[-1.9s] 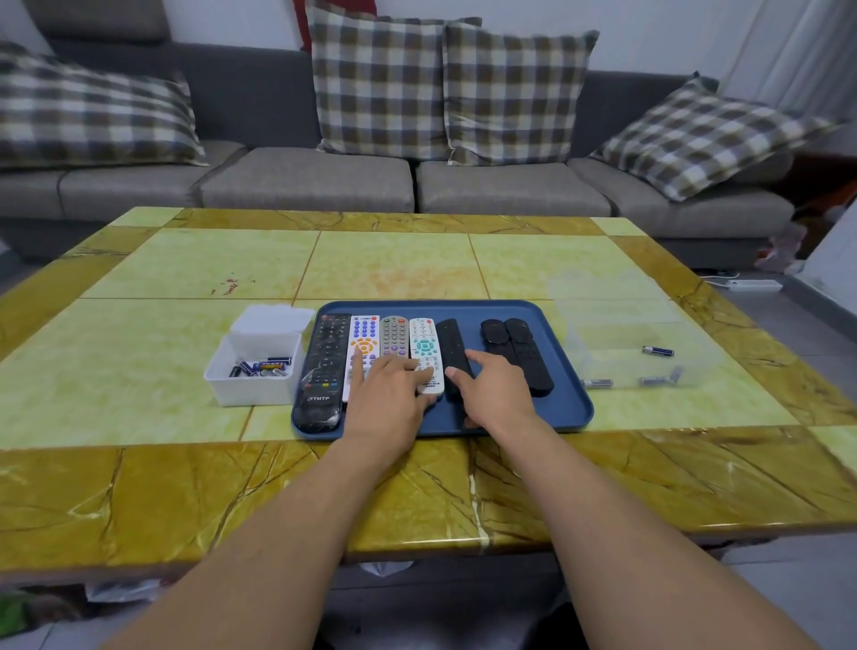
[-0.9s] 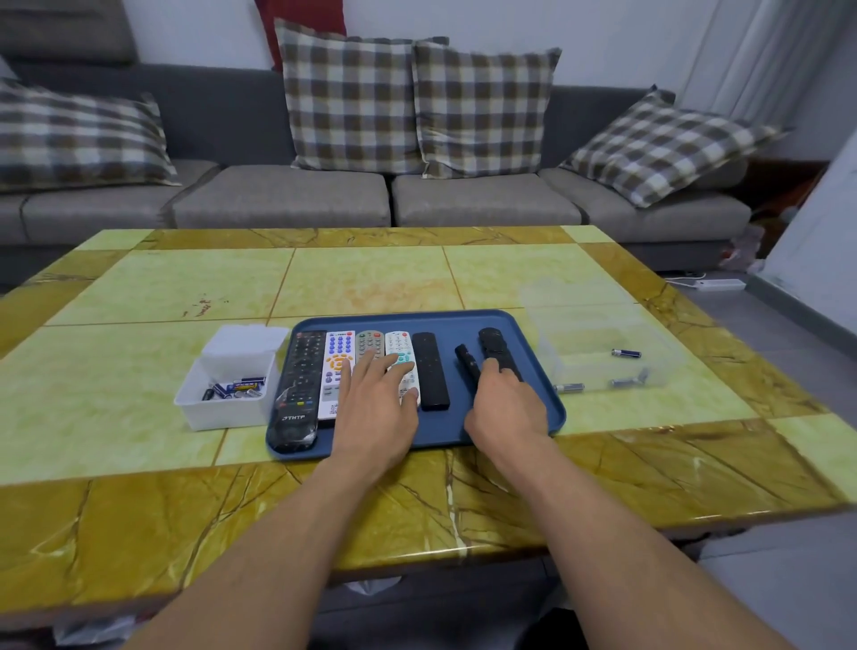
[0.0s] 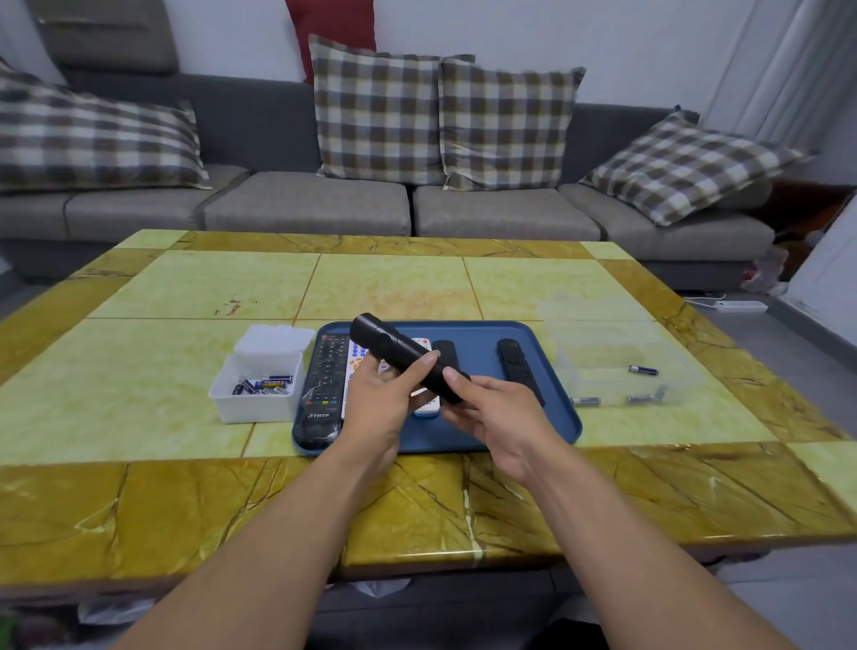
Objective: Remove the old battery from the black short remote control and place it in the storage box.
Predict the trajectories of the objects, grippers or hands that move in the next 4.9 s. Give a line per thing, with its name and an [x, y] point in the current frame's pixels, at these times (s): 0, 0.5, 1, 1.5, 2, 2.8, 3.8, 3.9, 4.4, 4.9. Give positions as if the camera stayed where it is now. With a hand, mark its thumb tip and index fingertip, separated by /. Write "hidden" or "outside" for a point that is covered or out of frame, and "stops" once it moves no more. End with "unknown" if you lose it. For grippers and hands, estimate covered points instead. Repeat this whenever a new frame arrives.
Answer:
short black remote control: [406, 355] [412, 360] [408, 360] [405, 364] [366, 366] [418, 358] [419, 371] [424, 374] [426, 369] [424, 378]
black battery cover: hidden hidden hidden [436, 381] [473, 432] hidden hidden hidden hidden hidden
purple battery: hidden hidden hidden hidden [393, 398] [423, 401] [421, 409] [424, 423] [427, 412] [425, 420]
purple battery: hidden hidden hidden hidden [385, 402] [413, 400] [411, 409] [414, 423] [418, 411] [417, 418]
left hand: [431, 354]/[420, 348] [421, 356]/[422, 355] [422, 361]/[413, 355] [388, 349]/[400, 349] [360, 337]/[378, 351] [405, 351]/[450, 364] [412, 366]/[439, 369] [417, 367]/[446, 371] [416, 363]/[448, 367] [416, 372]/[445, 377]
right hand: [446, 373]/[444, 384] [446, 373]/[446, 380] [438, 390]/[462, 365] [438, 399]/[452, 364] [494, 434]/[490, 415] [420, 427]/[413, 376] [410, 416]/[415, 390] [417, 402]/[422, 392] [427, 386]/[420, 383] [429, 387]/[419, 395]

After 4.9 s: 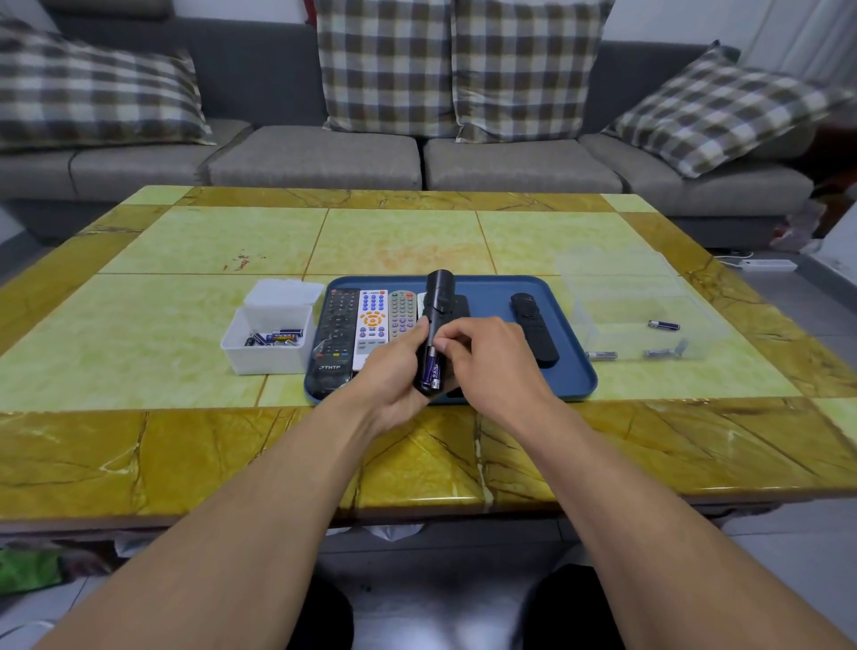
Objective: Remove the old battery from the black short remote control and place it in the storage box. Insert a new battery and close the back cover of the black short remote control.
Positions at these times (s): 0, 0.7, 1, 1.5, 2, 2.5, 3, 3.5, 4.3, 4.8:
short black remote control: [435, 330] [437, 322] [447, 326] [443, 322] [439, 325] [277, 303] [163, 341] [200, 325] [421, 328] [418, 323]
purple battery: [437, 371] [481, 366] hidden hidden hidden [418, 336] [258, 328] hidden hidden hidden
purple battery: [428, 370] [422, 359] [422, 367] [415, 356] [408, 346] [400, 335] [253, 332] hidden hidden hidden
left hand: [427, 323]/[457, 328] [435, 305]/[453, 322] [436, 321]/[462, 326] [433, 328]/[456, 330] [425, 334]/[443, 335] [270, 312]/[305, 311] [160, 360]/[185, 346] [194, 339]/[226, 332] [423, 361]/[414, 325] [423, 342]/[428, 318]
right hand: [440, 338]/[430, 346] [471, 352]/[441, 341] [432, 368]/[417, 362] [426, 377]/[418, 374] [424, 367]/[408, 361] [395, 344]/[389, 337] [272, 330]/[251, 330] [286, 297]/[276, 299] [425, 336]/[427, 337] [466, 323]/[466, 319]

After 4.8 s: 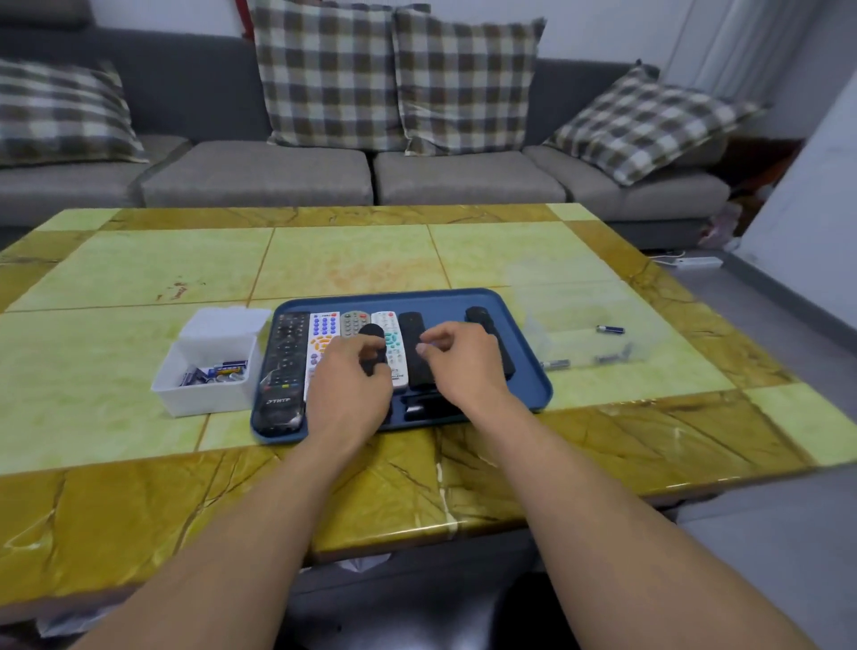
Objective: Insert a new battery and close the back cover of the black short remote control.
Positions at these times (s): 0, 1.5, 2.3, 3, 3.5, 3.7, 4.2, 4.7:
short black remote control: [372, 346] [368, 365] [375, 345] [393, 310] [402, 343] [390, 348] [382, 349] [406, 351]
purple battery: [557, 363] hidden hidden hidden [503, 288] [436, 327] [391, 358] [405, 375]
purple battery: [611, 328] hidden hidden hidden [498, 300] [471, 349] hidden hidden
left hand: [379, 365]/[383, 340] [421, 346]/[428, 318] [382, 350]/[349, 322] [407, 312]/[401, 319] [401, 332]/[420, 334] [391, 336]/[407, 332] [371, 336]/[403, 334] [393, 330]/[441, 343]
right hand: [422, 342]/[422, 338] [618, 326]/[624, 330] [586, 343]/[594, 351] [545, 362]/[561, 350] [501, 286]/[492, 282] [442, 317]/[437, 320] [389, 367]/[396, 355] [397, 381]/[406, 364]

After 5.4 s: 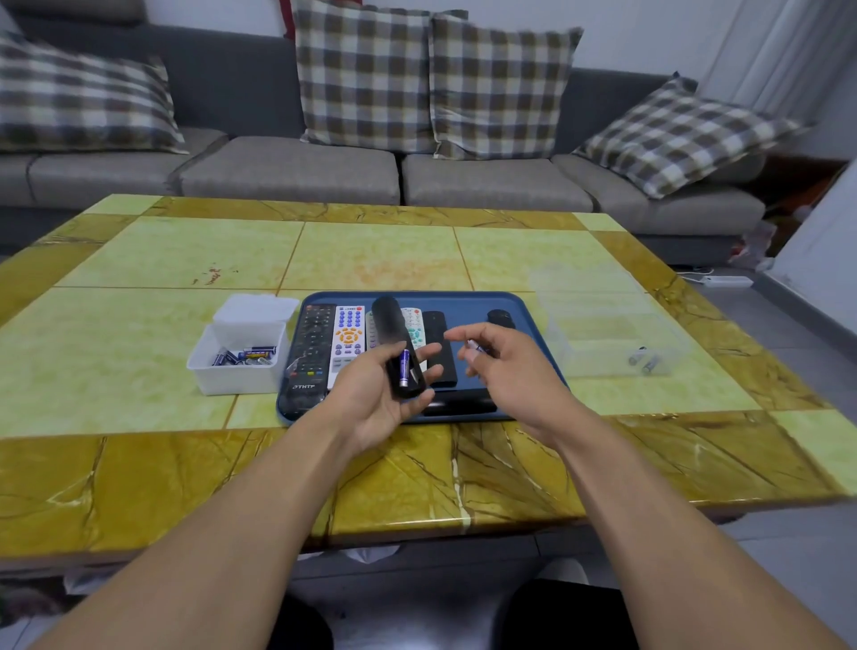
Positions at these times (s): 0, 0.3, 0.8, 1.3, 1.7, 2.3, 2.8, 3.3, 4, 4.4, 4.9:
short black remote control: [398, 346] [399, 345] [408, 346] [400, 336] [399, 324] [370, 333] [357, 340] [355, 329] [389, 333] [391, 347] [399, 354]
black battery cover: [459, 402] [459, 402] [459, 402] [459, 402] [459, 402] [454, 402] [449, 399] [430, 355] [412, 364] [417, 374] [420, 380]
purple battery: [404, 367] [400, 372] [416, 372] [414, 370] [413, 362] [393, 372] [380, 370] [385, 352] hidden hidden hidden
purple battery: [473, 348] [463, 346] [453, 345] [423, 362] [422, 359] [401, 368] [387, 365] [390, 347] hidden hidden hidden
left hand: [407, 346]/[438, 354] [399, 348]/[437, 358] [412, 353]/[433, 341] [411, 347]/[426, 336] [410, 339]/[421, 322] [405, 345]/[394, 330] [372, 343]/[378, 335] [368, 333]/[379, 326] [406, 338]/[398, 319] [408, 352]/[360, 296] [402, 346]/[376, 305]
right hand: [467, 347]/[445, 334] [452, 349]/[445, 338] [444, 348]/[453, 339] [427, 370]/[426, 360] [420, 373]/[458, 366] [464, 404]/[467, 378] [461, 403]/[463, 381] [438, 365]/[440, 348] [424, 370]/[415, 365] [426, 381]/[418, 379] [435, 355]/[404, 381]

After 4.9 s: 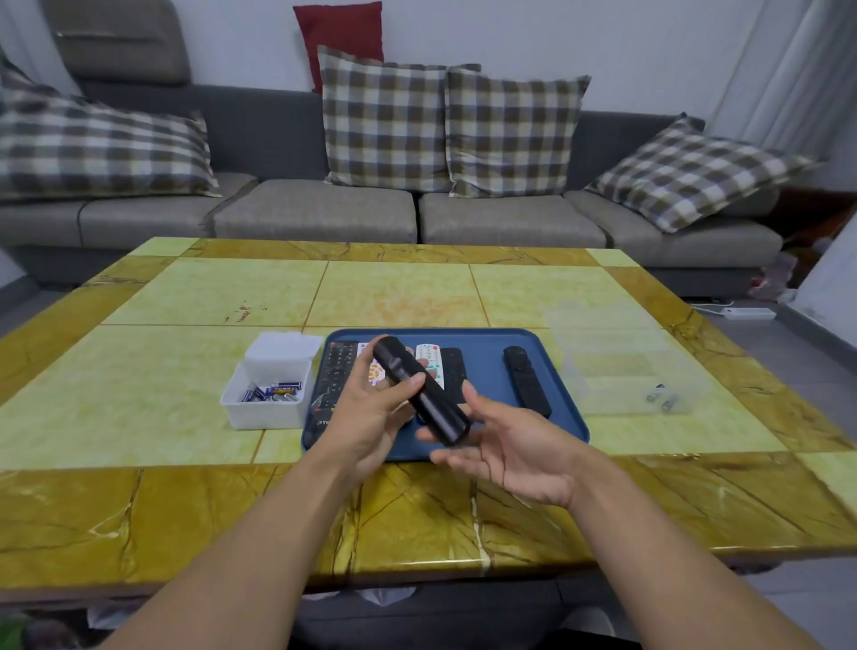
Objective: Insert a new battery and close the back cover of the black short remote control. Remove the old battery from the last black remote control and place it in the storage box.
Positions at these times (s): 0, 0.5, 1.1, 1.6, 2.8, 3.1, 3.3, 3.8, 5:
short black remote control: [420, 390] [493, 368] [477, 368] [474, 356] stops
short black remote control: [526, 381] [526, 381] [526, 381] [526, 381] [550, 356] [554, 334] [517, 340] [434, 365] [405, 377]
left hand: [424, 383]/[399, 343] [461, 418]/[449, 365] [466, 423]/[451, 378] [536, 409]/[530, 357] [541, 390]/[521, 363] [545, 355]/[539, 344] [512, 347]/[525, 352] [439, 374]/[455, 362] [429, 383]/[426, 376]
right hand: [456, 393]/[426, 418] [496, 389]/[511, 399] [478, 405]/[480, 385] [632, 352]/[616, 346] [611, 387]/[629, 388] [611, 388]/[635, 393] [633, 347]/[634, 344] [454, 359]/[466, 343] [451, 369]/[457, 375]

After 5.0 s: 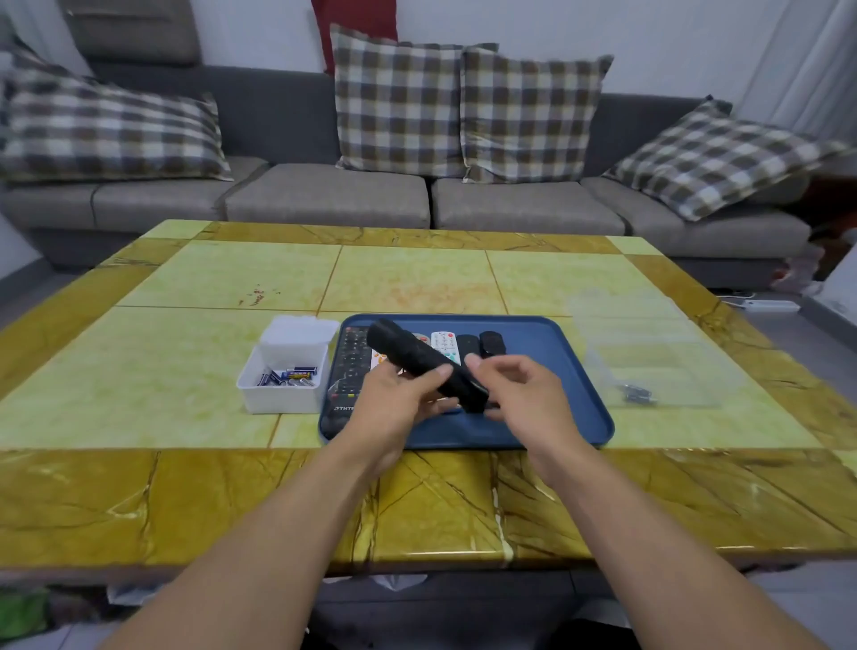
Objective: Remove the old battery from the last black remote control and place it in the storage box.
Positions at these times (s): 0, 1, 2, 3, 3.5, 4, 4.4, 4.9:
short black remote control: [427, 365] [429, 366] [406, 356] [429, 343] [434, 348] [434, 353] [442, 363] [447, 360]
black battery cover: hidden [460, 381] [460, 372] [453, 435] [453, 435] [453, 435] [453, 435] hidden
left hand: [449, 371]/[445, 365] [438, 362]/[430, 347] [387, 337]/[394, 334] [423, 347]/[449, 351] [424, 353]/[454, 354] [424, 356]/[454, 358] [432, 365]/[459, 367] [441, 367]/[459, 365]
right hand: [472, 358]/[478, 364] [464, 373]/[461, 377] [461, 391]/[473, 361] [438, 384]/[446, 374] [453, 382]/[436, 367] [442, 377]/[433, 374] [447, 376]/[436, 390] [440, 392]/[441, 378]

